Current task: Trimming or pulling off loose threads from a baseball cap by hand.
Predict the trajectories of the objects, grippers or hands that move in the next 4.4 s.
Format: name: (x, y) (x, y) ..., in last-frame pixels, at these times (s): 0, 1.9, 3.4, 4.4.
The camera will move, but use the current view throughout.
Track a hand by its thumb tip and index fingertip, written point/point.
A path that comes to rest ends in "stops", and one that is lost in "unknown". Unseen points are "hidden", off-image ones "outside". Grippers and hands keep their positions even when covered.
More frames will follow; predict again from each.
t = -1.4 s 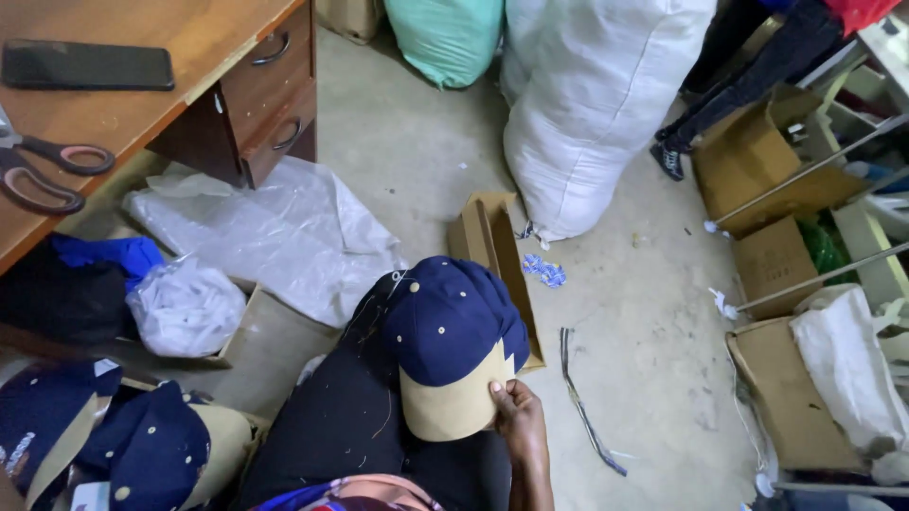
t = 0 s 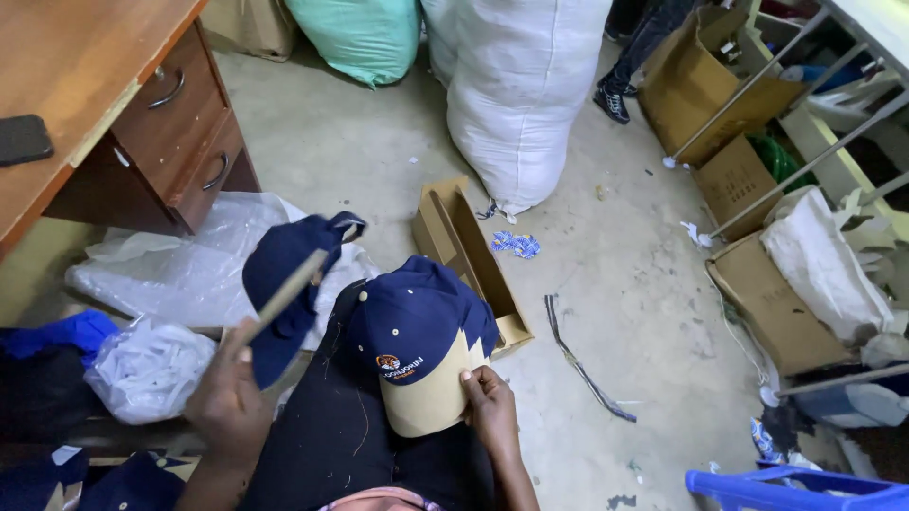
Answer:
plain navy cap with tan brim: (288, 288) (567, 274) (537, 281) (537, 281)
navy cap with embroidered logo and tan brim: (412, 351) (414, 355) (380, 353) (345, 272)
stack of navy caps with tan brims: (462, 315) (464, 330) (460, 348) (379, 300)
left hand: (244, 359)/(239, 330) (405, 402)/(416, 408) (391, 428)/(403, 416) (325, 314)/(326, 290)
right hand: (467, 374)/(463, 390) (551, 335)/(542, 323) (498, 318)/(490, 323) (463, 351)/(457, 339)

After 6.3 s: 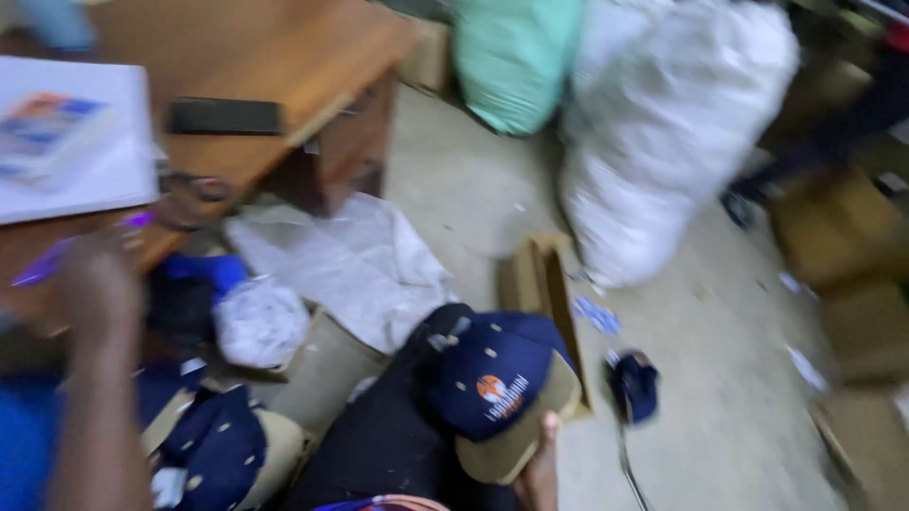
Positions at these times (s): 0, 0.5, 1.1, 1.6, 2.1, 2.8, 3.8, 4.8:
navy cap with embroidered logo and tan brim: (500, 390) (507, 399) (497, 441) (487, 414) (471, 415) stops
small purple thread snips: (78, 248) hidden hidden (450, 411) (453, 416) (449, 409) (447, 411) (437, 401)
right hand: (552, 420)/(532, 400) (572, 451)/(552, 416) outside/(518, 468) (573, 451)/(533, 424) (531, 470)/(500, 430) (527, 468)/(501, 431) (523, 476)/(504, 437) (520, 478)/(497, 431)

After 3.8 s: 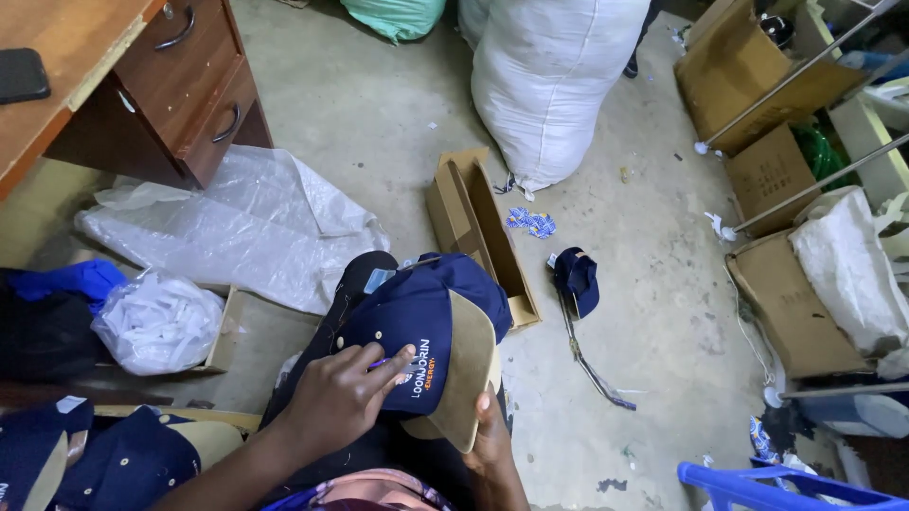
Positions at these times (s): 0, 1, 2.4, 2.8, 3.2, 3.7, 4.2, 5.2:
left hand: (393, 376)/(409, 349) (386, 374)/(403, 347) (393, 377)/(405, 345) (391, 375)/(405, 346) (384, 380)/(407, 351) (383, 376)/(404, 347) (388, 365)/(405, 340) (378, 395)/(398, 363)
right hand: (480, 398)/(461, 362) (473, 405)/(449, 361) (466, 405)/(449, 357) (469, 408)/(451, 362) (470, 411)/(450, 361) (470, 410)/(454, 361) (470, 411)/(455, 363) (495, 353)/(459, 333)

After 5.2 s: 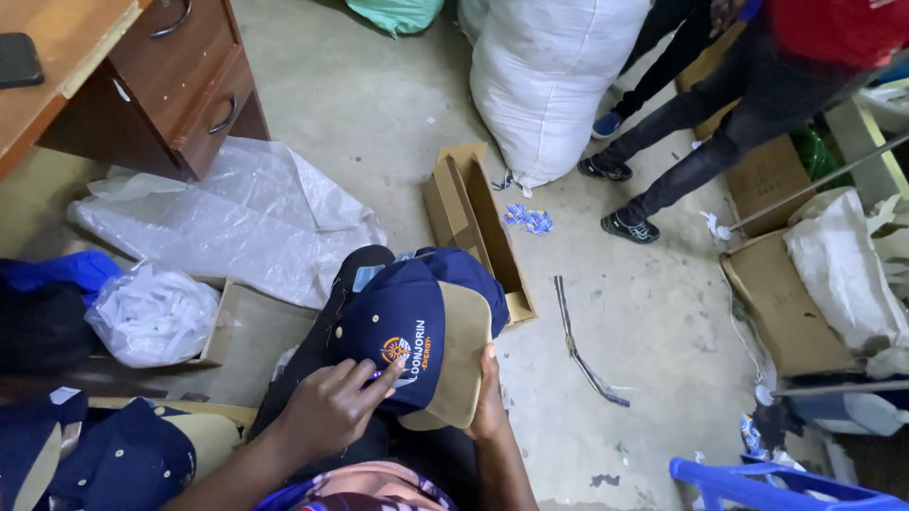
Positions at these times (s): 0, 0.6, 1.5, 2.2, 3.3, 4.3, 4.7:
small purple thread snips: (379, 375) (387, 375) (387, 374) (375, 376) (388, 368) stops

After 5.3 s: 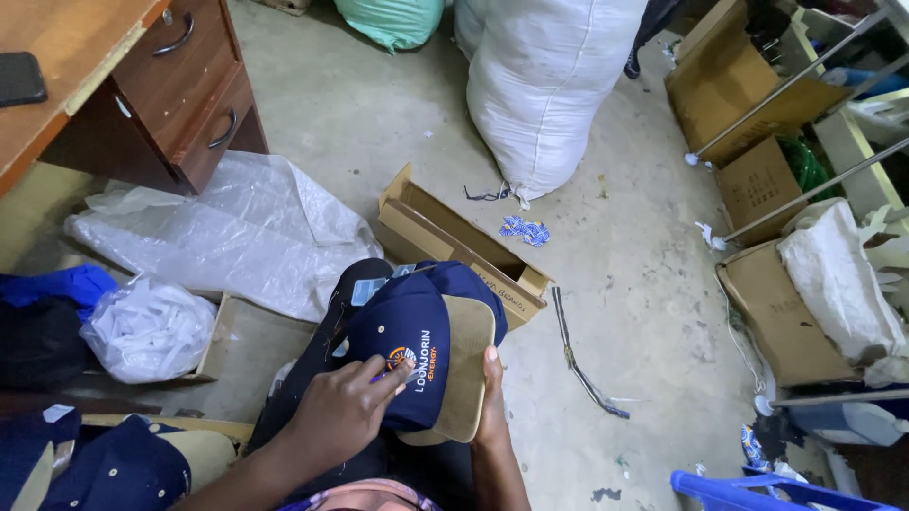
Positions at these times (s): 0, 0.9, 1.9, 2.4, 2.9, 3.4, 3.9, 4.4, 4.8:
small purple thread snips: (382, 378) (392, 367) (393, 371) (392, 371) (397, 371) (401, 370) (391, 373) (399, 372) (390, 370)
right hand: (492, 353)/(466, 337) (496, 353)/(466, 335) (490, 355)/(459, 342) (490, 358)/(460, 341) (487, 359)/(465, 341) (489, 360)/(460, 340) (485, 361)/(459, 341) (482, 364)/(458, 348) (485, 370)/(460, 352)

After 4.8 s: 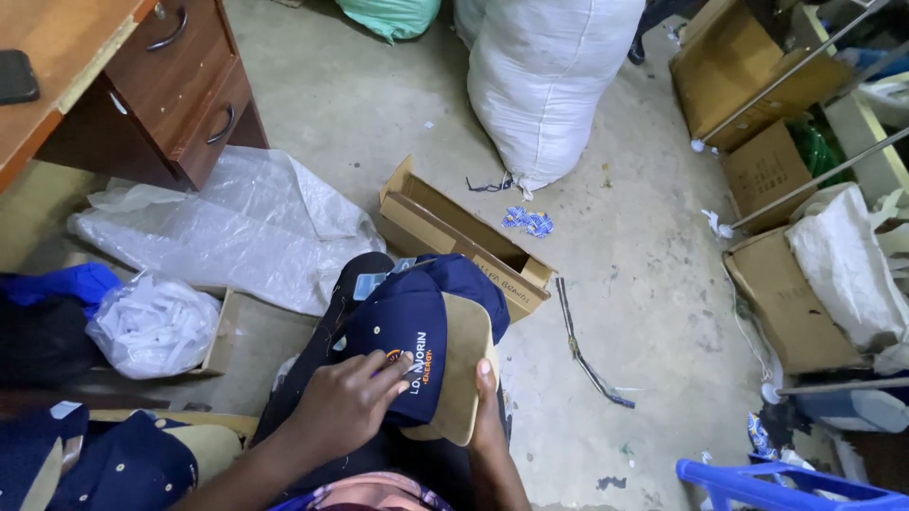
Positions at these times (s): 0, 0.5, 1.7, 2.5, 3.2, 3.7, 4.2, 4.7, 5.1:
small purple thread snips: (389, 366) (391, 367) (396, 365) (397, 363) (396, 369) (397, 364) (397, 365) (411, 378) (389, 368)
left hand: (398, 384)/(405, 358) (396, 383)/(403, 360) (394, 384)/(405, 364) (385, 386)/(401, 366) (394, 381)/(406, 366) (396, 385)/(407, 364) (391, 388)/(405, 366) (404, 388)/(405, 383) (392, 388)/(410, 356)
right hand: (486, 365)/(461, 346) (481, 375)/(455, 345) (481, 384)/(459, 351) (479, 385)/(463, 352) (481, 386)/(462, 356) (481, 388)/(462, 354) (479, 388)/(465, 356) (469, 391)/(460, 360) (487, 379)/(462, 356)

